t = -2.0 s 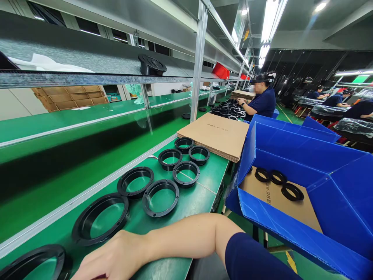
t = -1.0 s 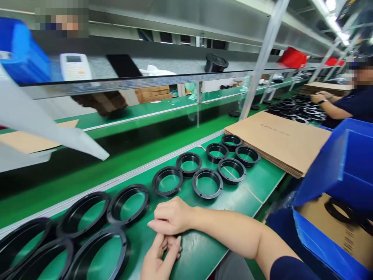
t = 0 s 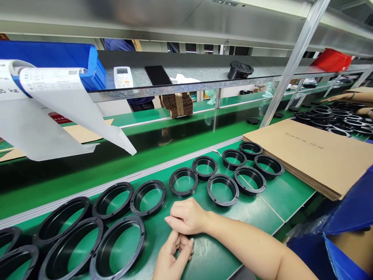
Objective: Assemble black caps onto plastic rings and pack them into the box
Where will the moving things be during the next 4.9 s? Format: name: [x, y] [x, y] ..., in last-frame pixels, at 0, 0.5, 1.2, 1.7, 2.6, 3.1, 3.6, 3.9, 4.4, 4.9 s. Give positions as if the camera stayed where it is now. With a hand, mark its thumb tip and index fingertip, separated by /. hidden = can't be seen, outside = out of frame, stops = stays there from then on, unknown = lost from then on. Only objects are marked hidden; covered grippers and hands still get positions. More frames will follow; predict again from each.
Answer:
left hand: [193, 239]/[190, 243] [194, 239]/[191, 242] [194, 240]/[191, 241] [194, 241]/[191, 244] [193, 241]/[190, 243] [195, 246]/[194, 241] [194, 252]/[192, 245] [193, 253]/[192, 245] [193, 253]/[191, 246] [193, 249]/[191, 242]

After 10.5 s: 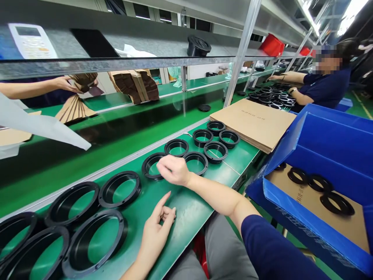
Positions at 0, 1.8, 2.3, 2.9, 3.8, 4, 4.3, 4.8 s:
white utility knife: hidden [232, 140] [235, 139] [222, 135] [126, 179] [137, 174] [147, 161] [230, 120]
left hand: [174, 209]/[169, 196] [177, 215]/[179, 202] [178, 217]/[181, 203] [180, 219]/[183, 202] [182, 220]/[184, 223] [181, 220]/[184, 222] [178, 217]/[184, 215] [178, 214]/[184, 212]
right hand: [157, 168]/[158, 172] [229, 139]/[229, 140] [233, 140]/[237, 136] [224, 124]/[221, 124] [127, 188]/[133, 186] [136, 182]/[141, 182] [144, 171]/[149, 169] [224, 124]/[224, 125]

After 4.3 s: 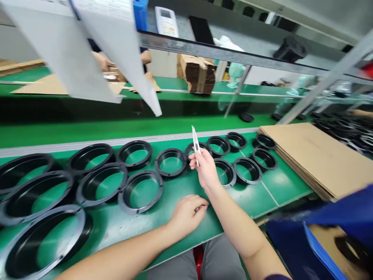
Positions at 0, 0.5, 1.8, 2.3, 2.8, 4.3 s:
white utility knife: [196, 145] [290, 139] [278, 166] stops
black round vent cap: [246, 117] [246, 117] [246, 117] [239, 114] [234, 112] [191, 192]
left hand: [203, 208]/[208, 210] [204, 205]/[207, 206] [202, 200]/[204, 204] unknown
right hand: [193, 152]/[194, 152] [279, 140]/[278, 142] [286, 152]/[286, 156] [239, 109]/[240, 110] [239, 105]/[238, 108] [203, 187]/[192, 184]

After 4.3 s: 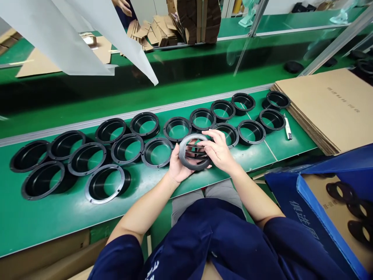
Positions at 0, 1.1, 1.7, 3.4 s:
black round vent cap: [196, 152] [196, 152] [210, 150] [215, 145]
black plastic flanged ring: [226, 135] [226, 135] [226, 135] [216, 153]
left hand: [179, 142]/[197, 141] [177, 139]/[198, 140] [190, 146]/[209, 147] [233, 147]/[226, 143]
right hand: [205, 147]/[197, 146] [214, 146]/[201, 142] [205, 164]/[211, 133] [232, 147]/[226, 140]

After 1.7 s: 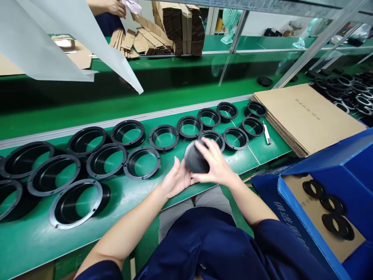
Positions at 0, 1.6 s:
black round vent cap: [198, 157] [204, 152]
black plastic flanged ring: [212, 141] [204, 160]
left hand: [177, 155]/[196, 154] [220, 153]/[213, 150]
right hand: [193, 172]/[198, 140] [218, 154]/[213, 146]

